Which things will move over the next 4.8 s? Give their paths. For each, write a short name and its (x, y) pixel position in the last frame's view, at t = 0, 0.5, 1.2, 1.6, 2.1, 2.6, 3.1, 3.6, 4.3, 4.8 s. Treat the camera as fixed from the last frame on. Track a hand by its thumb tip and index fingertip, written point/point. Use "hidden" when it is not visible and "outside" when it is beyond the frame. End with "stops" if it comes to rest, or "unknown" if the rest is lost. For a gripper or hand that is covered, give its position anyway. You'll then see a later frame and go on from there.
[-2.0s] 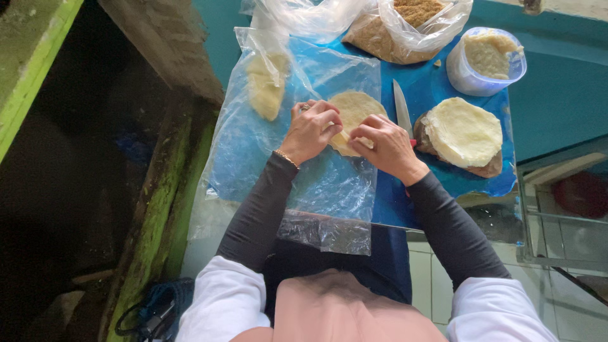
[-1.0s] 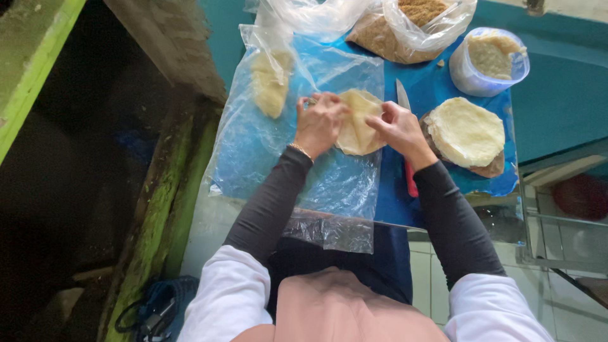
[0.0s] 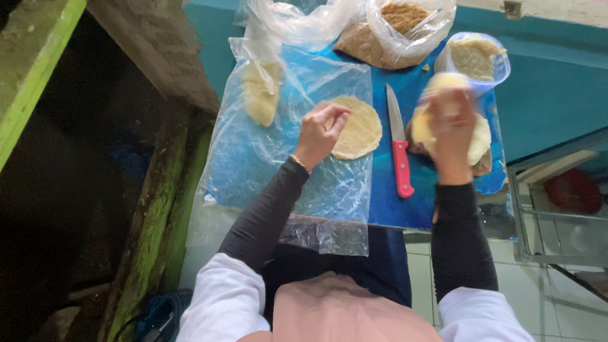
thin round pastry wrapper: (439, 103) (354, 136) (380, 117) (358, 138) (358, 129) (356, 134) (361, 126) (359, 130) (375, 131) (387, 130)
left hand: (346, 116)/(347, 111) (337, 114)/(361, 116) (351, 124)/(347, 107) (358, 130)/(359, 126) (354, 129)/(358, 128) (354, 129)/(356, 129) (343, 118)/(347, 119) (349, 123)/(354, 119) (357, 114)/(362, 113) (367, 99)/(366, 104)
right hand: (430, 98)/(437, 96) (360, 127)/(367, 123) (398, 112)/(396, 110) (368, 125)/(365, 120) (368, 126)/(366, 120) (365, 129)/(362, 126) (374, 122)/(372, 122) (373, 120)/(370, 120) (398, 109)/(392, 108) (394, 116)/(395, 116)

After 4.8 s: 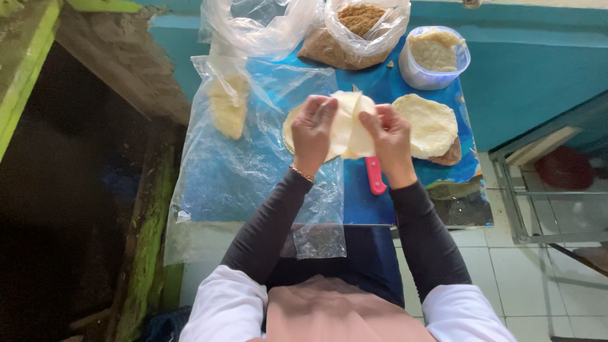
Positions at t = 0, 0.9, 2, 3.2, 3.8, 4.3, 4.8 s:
thin round pastry wrapper: (359, 128) (492, 135) (423, 198) (422, 122) (419, 120) stops
thin round pastry wrapper: (338, 123) (319, 121) (315, 124) (315, 124) (315, 124) (315, 124) (310, 129)
left hand: (334, 101)/(335, 105) (321, 113)/(303, 106) (424, 208)/(422, 205) (387, 123)/(395, 122) (396, 113)/(399, 107) (320, 148)/(320, 129) (310, 125)/(307, 123)
right hand: (364, 114)/(365, 114) (504, 108)/(499, 106) (431, 222)/(431, 179) (436, 153)/(432, 148) (431, 159)/(426, 150) (410, 157)/(408, 149) (333, 159)/(333, 142)

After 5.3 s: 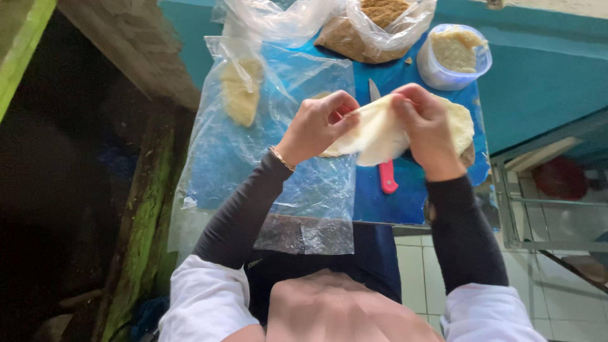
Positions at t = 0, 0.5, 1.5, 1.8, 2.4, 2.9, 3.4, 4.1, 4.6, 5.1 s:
thin round pastry wrapper: (372, 130) (392, 184) (427, 203) (469, 109) (437, 126) stops
left hand: (354, 120)/(353, 113) (398, 154)/(401, 160) (403, 181)/(407, 181) (456, 94)/(459, 87) (407, 137)/(410, 136) (344, 151)/(344, 140) (316, 134)/(314, 127) (298, 156)/(302, 144) (330, 153)/(323, 143) (327, 143)/(308, 128)
right hand: (395, 99)/(391, 102) (431, 157)/(412, 160) (451, 187)/(440, 187) (503, 105)/(501, 103) (446, 158)/(443, 145) (443, 160)/(443, 150) (342, 146)/(344, 145) (336, 147)/(338, 144) (337, 145)/(338, 140) (335, 147)/(336, 139)

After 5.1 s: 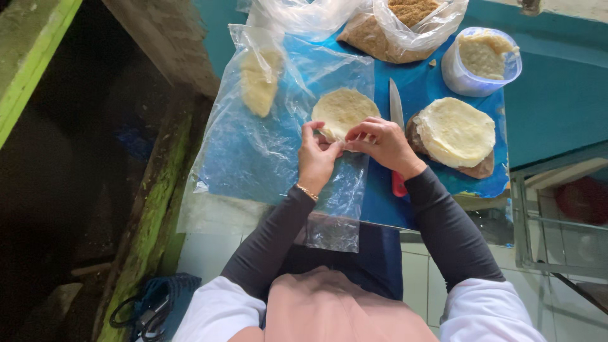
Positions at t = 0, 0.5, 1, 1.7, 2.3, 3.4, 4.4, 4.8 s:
thin round pastry wrapper: (346, 114) (344, 118) (348, 119) (341, 116) (345, 118) (344, 117) (350, 120) (358, 103)
left hand: (341, 141)/(323, 124) (339, 143)/(321, 119) (342, 142)/(317, 113) (343, 127)/(331, 123) (342, 128)/(334, 122) (337, 120)/(334, 122) (335, 121)/(338, 124) (324, 120)/(325, 118)
right hand: (348, 146)/(350, 138) (355, 130)/(357, 126) (358, 114)/(362, 110) (347, 122)/(346, 118) (347, 123)/(349, 119) (345, 117)/(344, 110) (344, 103)/(350, 98) (384, 71)/(391, 76)

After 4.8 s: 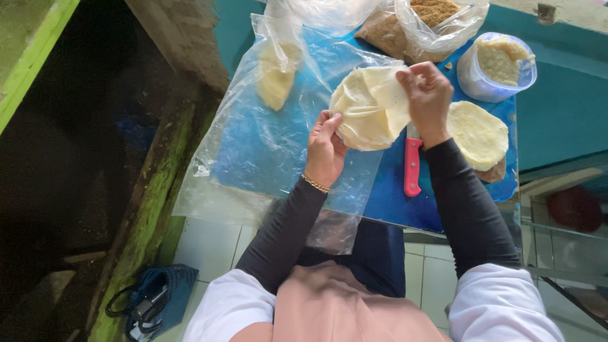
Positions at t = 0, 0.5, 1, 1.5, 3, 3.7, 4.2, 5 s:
thin round pastry wrapper: (374, 103) (459, 108) (488, 137) (492, 162) (473, 138) (475, 136) (478, 134) (480, 134)
left hand: (336, 118)/(338, 115) (333, 125)/(323, 118) (487, 112)/(486, 99) (480, 141)/(484, 127) (449, 144)/(447, 143) (449, 143)/(449, 141) (446, 133)/(445, 129) (355, 134)/(351, 124)
right hand: (399, 72)/(406, 77) (466, 54)/(472, 61) (491, 104)/(501, 92) (519, 160)/(522, 151) (469, 182)/(468, 167) (455, 167)/(461, 161) (449, 166)/(451, 157) (361, 145)/(361, 136)

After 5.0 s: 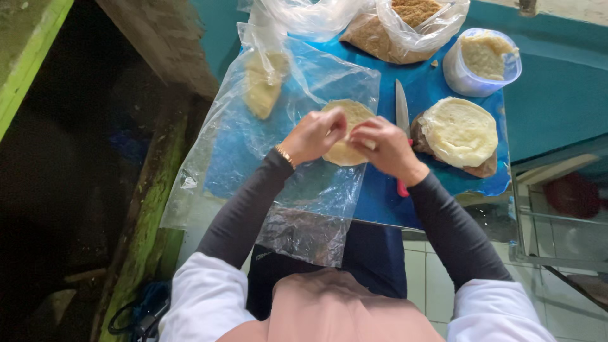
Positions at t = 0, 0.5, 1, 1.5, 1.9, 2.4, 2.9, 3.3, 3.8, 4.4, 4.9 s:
thin round pastry wrapper: (347, 131) (358, 105) (384, 77) (466, 134) (453, 135) (455, 133) (461, 130) stops
thin stack of round pastry wrappers: (347, 135) (347, 135) (347, 135) (347, 135) (347, 135) (347, 135) (347, 135) (351, 116) (352, 121) stops
left hand: (346, 136)/(341, 127) (355, 83)/(350, 81) (393, 43)/(387, 42) (461, 97)/(460, 97) (445, 103)/(447, 97) (426, 113)/(427, 101) (320, 121)/(315, 118) (332, 122)/(319, 114) (333, 123)/(331, 107) (343, 128)/(343, 104) (344, 129)/(339, 95)
right hand: (353, 147)/(352, 138) (370, 86)/(369, 87) (404, 62)/(403, 62) (488, 106)/(489, 110) (471, 110)/(478, 110) (485, 105)/(511, 92) (346, 152)/(350, 146) (346, 142)/(348, 137) (338, 133)/(348, 127) (349, 129)/(352, 128) (352, 125)/(353, 124)

